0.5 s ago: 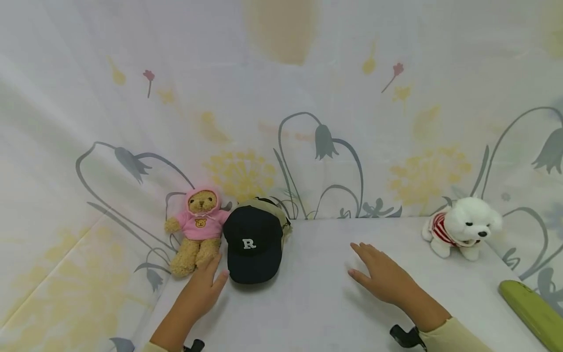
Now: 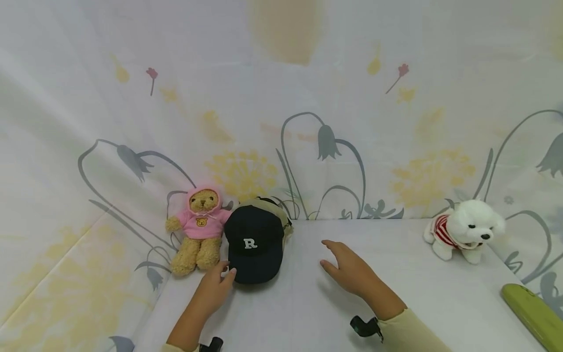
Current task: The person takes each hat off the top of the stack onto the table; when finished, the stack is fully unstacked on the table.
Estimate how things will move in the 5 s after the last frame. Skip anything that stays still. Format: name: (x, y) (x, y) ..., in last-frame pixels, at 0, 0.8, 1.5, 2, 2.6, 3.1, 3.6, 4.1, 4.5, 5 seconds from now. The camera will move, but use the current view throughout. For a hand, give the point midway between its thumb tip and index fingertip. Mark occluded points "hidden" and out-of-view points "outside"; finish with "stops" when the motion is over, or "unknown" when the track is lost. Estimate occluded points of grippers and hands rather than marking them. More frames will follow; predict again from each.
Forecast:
black cap with white R: (254, 244) (254, 244) (255, 245) (263, 246) (292, 252) (315, 250) (325, 242) stops
left hand: (236, 264) (232, 267) (234, 268) (243, 269) (272, 277) (294, 274) (305, 262) (307, 260) stops
right hand: (323, 251) (292, 233) (284, 233) (293, 232) (322, 235) (345, 235) (353, 233) stops

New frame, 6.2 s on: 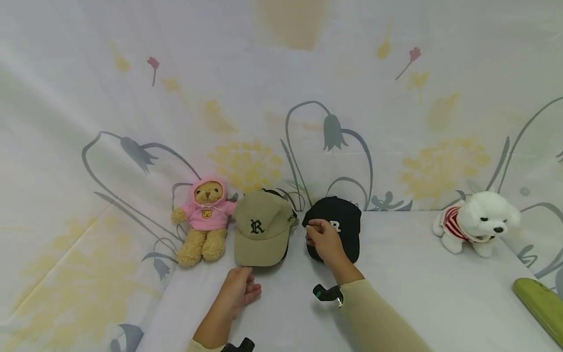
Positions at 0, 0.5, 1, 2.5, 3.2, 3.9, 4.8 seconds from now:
khaki cap with black R: (262, 229) (262, 229) (261, 229) (274, 237) (303, 253) (345, 273) (397, 282)
left hand: (253, 268) (228, 256) (240, 255) (255, 268) (283, 285) (321, 305) (369, 314)
right hand: (309, 224) (295, 219) (295, 217) (309, 221) (339, 233) (382, 251) (433, 262)

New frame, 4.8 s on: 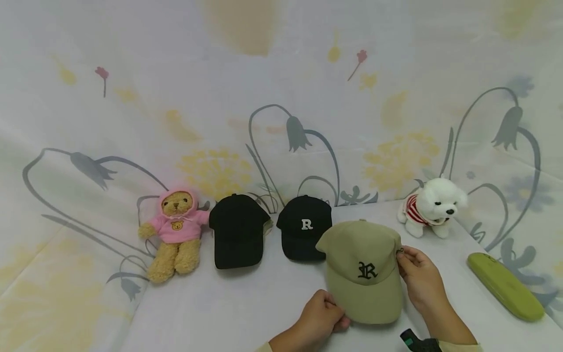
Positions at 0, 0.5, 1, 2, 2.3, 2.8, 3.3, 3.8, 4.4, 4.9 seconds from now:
khaki cap with black R: (364, 271) (368, 247) (370, 231) (366, 226) stops
left hand: (343, 305) (349, 279) (352, 263) (353, 256) (353, 256) (355, 273) (311, 288) (268, 282) (226, 275) (217, 265)
right hand: (397, 248) (399, 226) (401, 217) (398, 220) (399, 221) (403, 219) (340, 233) (307, 239) (278, 235) (271, 220)

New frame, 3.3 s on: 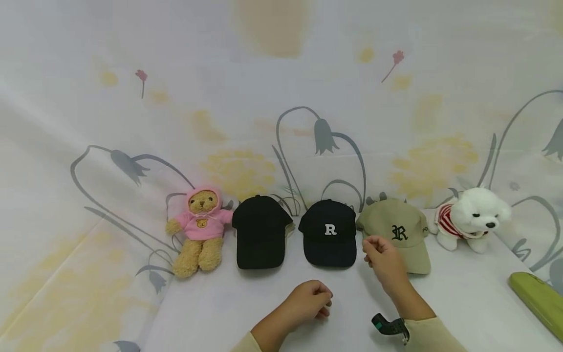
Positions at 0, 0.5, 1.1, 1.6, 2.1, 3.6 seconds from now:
left hand: (333, 295) (289, 286) (247, 275) (239, 264) (243, 263) (245, 264)
right hand: (365, 240) (329, 245) (300, 238) (293, 222) (291, 219) (295, 218)

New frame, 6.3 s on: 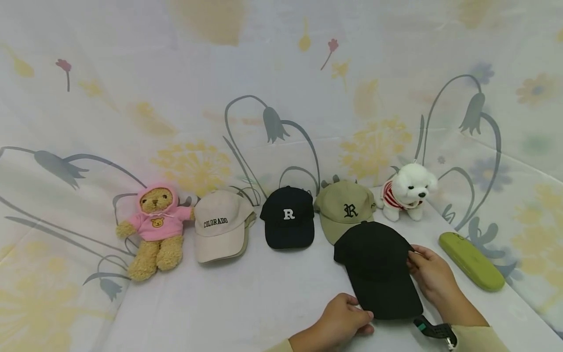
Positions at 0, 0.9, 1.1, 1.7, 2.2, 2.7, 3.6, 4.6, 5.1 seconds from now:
plain black cap: (377, 270) (374, 270) (374, 271) (361, 262) stops
left hand: (369, 309) (366, 308) (366, 307) (293, 287) (229, 271) (197, 259) (204, 257) stops
right hand: (406, 247) (411, 250) (414, 252) (388, 222) (315, 214) (275, 205) (253, 204) stops

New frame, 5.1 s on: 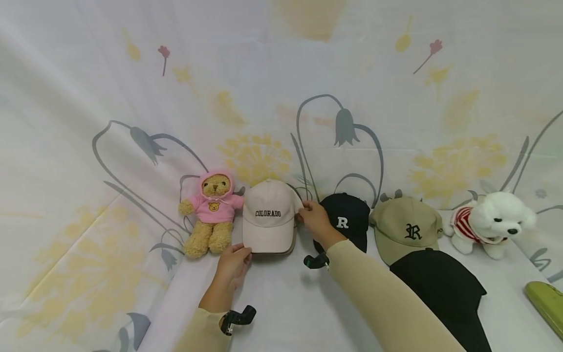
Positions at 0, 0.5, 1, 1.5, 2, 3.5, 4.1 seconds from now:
cream COLORADO cap: (269, 216) (274, 224) (289, 244) (314, 275) (338, 289) (356, 295) (349, 281)
left hand: (251, 245) (255, 254) (267, 274) (290, 304) (310, 317) (324, 314) (258, 268)
right hand: (301, 206) (309, 209) (323, 226) (348, 252) (370, 267) (386, 274) (353, 229)

